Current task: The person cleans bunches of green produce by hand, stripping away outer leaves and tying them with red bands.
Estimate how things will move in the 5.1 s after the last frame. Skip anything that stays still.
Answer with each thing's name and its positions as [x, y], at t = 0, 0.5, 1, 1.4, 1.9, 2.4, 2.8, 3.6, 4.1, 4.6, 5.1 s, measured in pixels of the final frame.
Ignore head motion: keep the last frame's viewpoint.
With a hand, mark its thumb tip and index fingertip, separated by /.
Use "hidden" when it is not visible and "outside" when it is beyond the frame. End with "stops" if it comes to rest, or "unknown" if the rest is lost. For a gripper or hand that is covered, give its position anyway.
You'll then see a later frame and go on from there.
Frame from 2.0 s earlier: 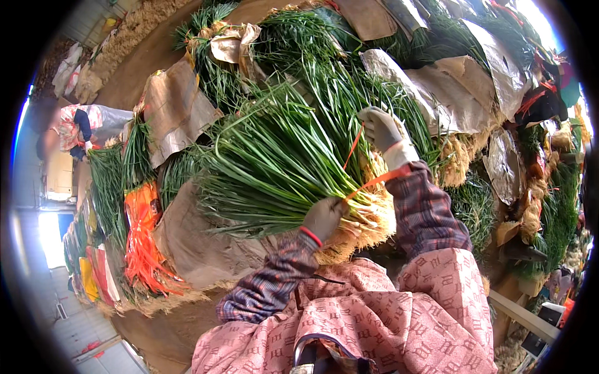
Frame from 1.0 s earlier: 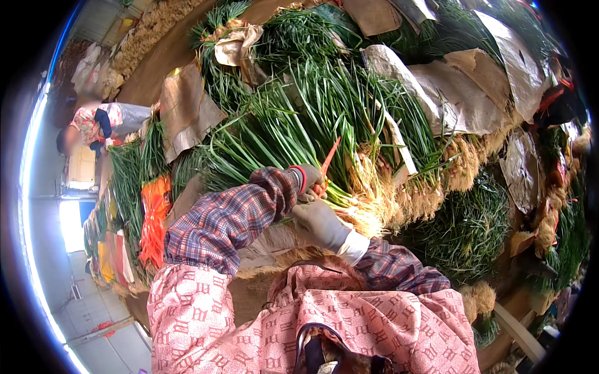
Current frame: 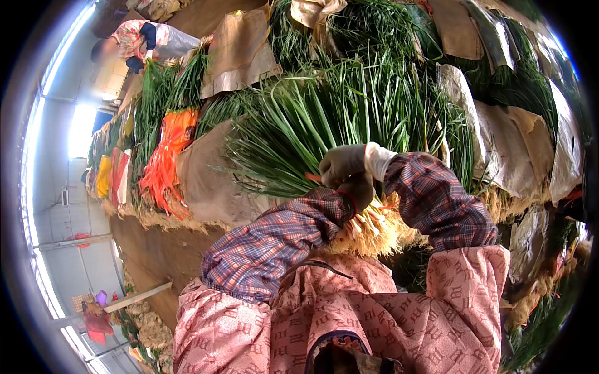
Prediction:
bunch of green onions: [309, 157] [327, 160] [331, 147] [333, 146] [337, 141] [338, 143] [339, 145] [338, 150] [319, 158] [307, 158] [330, 155]
red tying band: [315, 178] [366, 167] [352, 174] [357, 176] [358, 180] [352, 181] [360, 187] [354, 194] [354, 189] [338, 188] [351, 183]
left hand: [364, 184]/[365, 179] [361, 177]/[353, 183] [355, 163]/[357, 175] [363, 172]/[360, 181] [363, 172]/[362, 179] [361, 172]/[353, 173] [364, 187]/[356, 185] [352, 186]/[347, 185] [341, 187]/[340, 201] [320, 204]/[320, 205] [327, 188]/[351, 158]
right hand: [328, 179]/[330, 179] [377, 150]/[377, 153] [361, 187]/[364, 187] [369, 185]/[367, 182] [362, 180]/[364, 183] [354, 182]/[359, 184] [377, 169]/[377, 179] [364, 179]/[372, 181] [360, 126]/[358, 137] [365, 127]/[361, 129] [465, 222]/[463, 208]

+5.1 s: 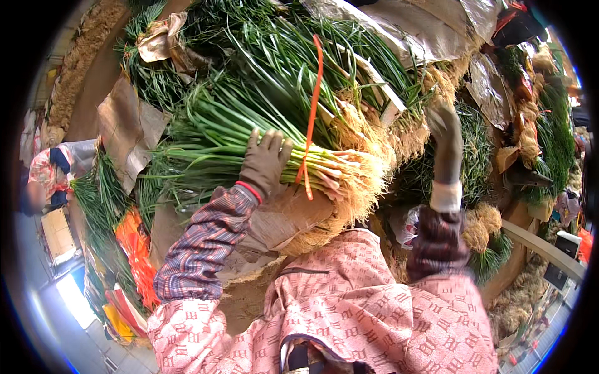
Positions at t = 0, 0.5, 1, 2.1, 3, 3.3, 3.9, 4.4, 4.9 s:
bunch of green onions: [267, 150] [234, 158] [262, 172] [236, 155] [228, 171] [238, 142] [228, 126] [244, 123] [232, 120]
red tying band: [305, 159] [257, 167] [238, 179] [277, 149] [277, 149] [268, 138] [269, 117] [267, 129] [253, 133]
left hand: [287, 180]/[287, 137] [247, 186]/[244, 145] [253, 206]/[237, 174] [268, 144]/[258, 119] [277, 160]/[268, 127] [269, 149]/[256, 111] [265, 147]/[265, 104] [258, 131]/[258, 107] [271, 126]/[272, 91]
right hand: [441, 113]/[427, 102] [368, 152]/[362, 144] [409, 129]/[380, 105] [265, 136]/[273, 145] [269, 119]/[272, 126] [265, 103]/[264, 104] [269, 52]/[269, 63] [251, 152]/[256, 170] [256, 125]/[255, 138]

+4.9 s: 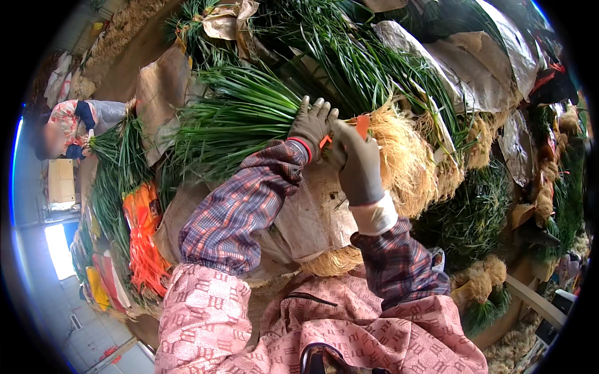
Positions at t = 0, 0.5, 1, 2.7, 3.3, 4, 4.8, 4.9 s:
bunch of green onions: [285, 124] [290, 128] [284, 123] [239, 163] [178, 208] [326, 243] [286, 349] [298, 371]
red tying band: [326, 141] [325, 155] [319, 152] [277, 199] [246, 286] [326, 334] [347, 360] outside
left hand: [324, 140]/[332, 106] [319, 132]/[324, 121] [309, 142]/[319, 111] [265, 198]/[293, 177] [257, 296]/[245, 255] [325, 347]/[259, 327] outside/[327, 371] outside
right hand: [331, 134]/[326, 147] [316, 185]/[319, 204] [306, 209]/[313, 209] [343, 296]/[329, 293] [263, 209]/[213, 207] [303, 308]/[290, 302] [328, 340]/[325, 335] [347, 344]/[336, 345]

